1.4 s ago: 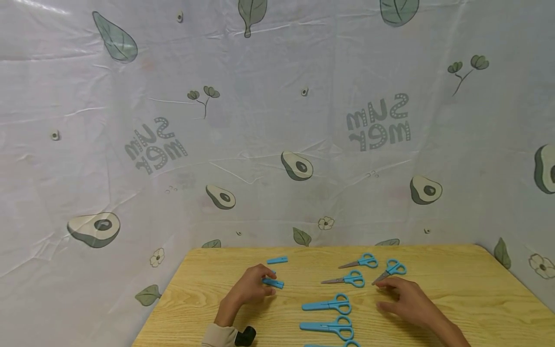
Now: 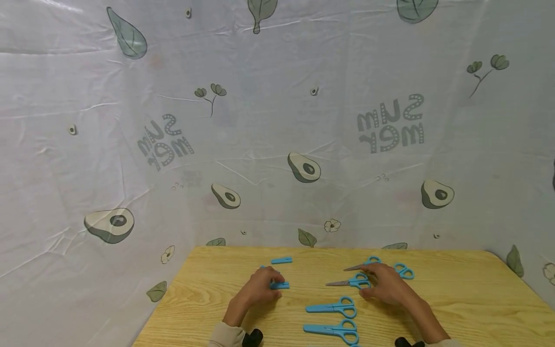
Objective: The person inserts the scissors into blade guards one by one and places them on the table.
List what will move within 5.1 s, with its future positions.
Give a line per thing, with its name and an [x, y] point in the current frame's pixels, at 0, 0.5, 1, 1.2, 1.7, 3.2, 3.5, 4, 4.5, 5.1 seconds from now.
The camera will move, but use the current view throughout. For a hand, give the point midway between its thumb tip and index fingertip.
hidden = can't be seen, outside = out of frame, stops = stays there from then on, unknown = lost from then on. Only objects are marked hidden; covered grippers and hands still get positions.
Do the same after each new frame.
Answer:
blue-handled scissors: [351, 282] [351, 282] [351, 283] [351, 284] [353, 285] [353, 283] [356, 285] [363, 289] [367, 294] [362, 297]
blue blade guard: [279, 285] [281, 286] [283, 288] [283, 289] [282, 287] [287, 281] [290, 280] [294, 282] [298, 288] [307, 293]
left hand: [289, 290] [290, 290] [290, 290] [290, 290] [290, 288] [295, 282] [296, 280] [299, 281] [305, 285] [313, 291]
right hand: [363, 280] [362, 280] [361, 280] [361, 281] [363, 284] [364, 278] [369, 277] [378, 283] [378, 287] [374, 289]

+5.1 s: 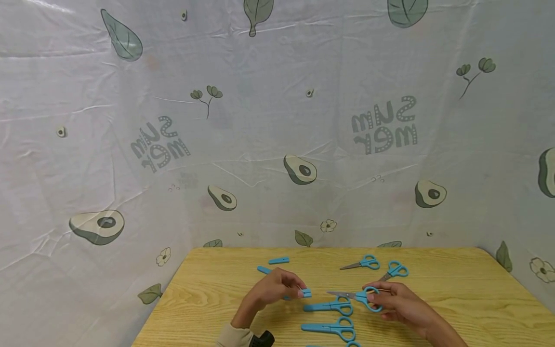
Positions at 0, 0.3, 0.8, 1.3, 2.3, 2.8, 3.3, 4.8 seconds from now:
blue-handled scissors: [358, 297] [354, 298] [350, 299] [347, 295] [341, 290] stops
blue blade guard: [304, 294] [309, 296] [311, 296] [315, 295] [319, 290] [324, 289] stops
left hand: [309, 291] [315, 294] [317, 294] [320, 292] [323, 287] [327, 287] stops
right hand: [369, 289] [366, 289] [362, 291] [359, 288] [352, 282] stops

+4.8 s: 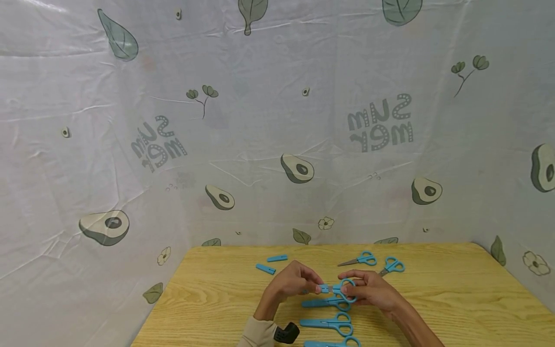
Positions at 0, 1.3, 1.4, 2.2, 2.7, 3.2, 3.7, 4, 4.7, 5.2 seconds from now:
left hand: [327, 287] [333, 292] [334, 292] [331, 285] [326, 285] [324, 282] [322, 282] [322, 281] [312, 279] [297, 275]
right hand: [345, 280] [345, 281] [346, 282] [347, 281] [347, 277] [346, 274] [346, 274] [348, 275] [366, 273] [392, 276]

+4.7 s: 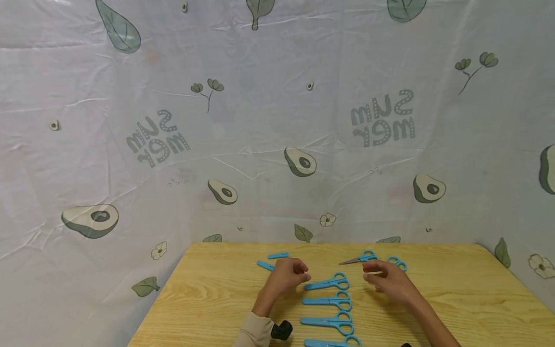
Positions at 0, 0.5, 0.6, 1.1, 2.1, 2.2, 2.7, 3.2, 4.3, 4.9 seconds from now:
left hand: [314, 275] [298, 272] [295, 272] [281, 268] [273, 267] stops
right hand: [368, 270] [394, 273] [399, 274] [417, 280] [424, 283] [424, 282] [418, 274] [413, 268] [400, 263] [396, 263]

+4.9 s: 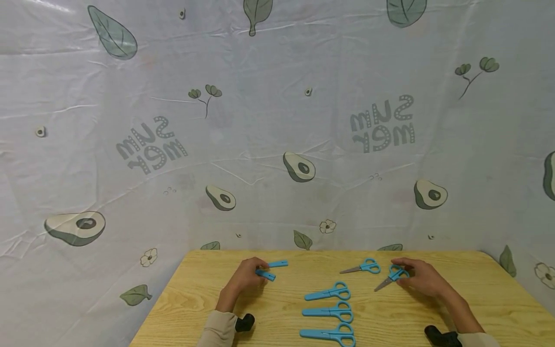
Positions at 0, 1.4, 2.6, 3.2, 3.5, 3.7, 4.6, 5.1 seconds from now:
blue-handled scissors: [392, 278] [398, 284] [395, 276] [386, 280] [386, 281] [383, 281] [374, 278] [368, 280]
blue blade guard: [266, 275] [269, 277] [275, 267] [280, 273] [280, 274] [282, 276] [290, 277] [293, 277]
left hand: [274, 275] [274, 277] [279, 268] [283, 273] [283, 274] [285, 275] [292, 275] [295, 275]
right hand: [398, 271] [406, 282] [406, 271] [397, 273] [395, 274] [394, 274] [382, 272] [376, 273]

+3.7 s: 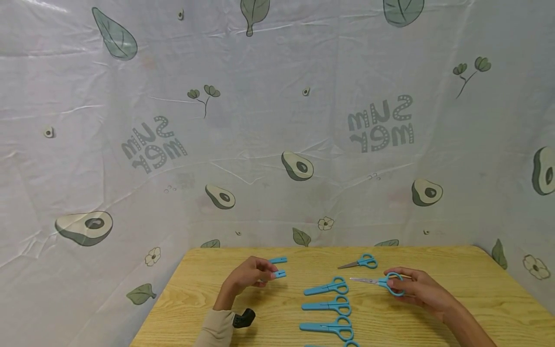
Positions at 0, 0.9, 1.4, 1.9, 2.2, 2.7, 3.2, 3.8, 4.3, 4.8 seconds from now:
blue-handled scissors: [380, 282] [371, 279] [365, 280] [359, 280] [357, 280] [355, 281] [347, 278] [346, 278] stops
blue blade guard: [278, 275] [286, 276] [288, 276] [296, 275] [299, 277] [307, 277] [310, 277] [312, 277] [319, 277] [320, 277]
left hand: [282, 274] [290, 275] [292, 274] [300, 274] [303, 275] [310, 276] [314, 277] [316, 275] [322, 276] [323, 276]
right hand: [391, 275] [379, 273] [374, 273] [367, 273] [366, 273] [362, 272] [356, 271] [354, 271] stops

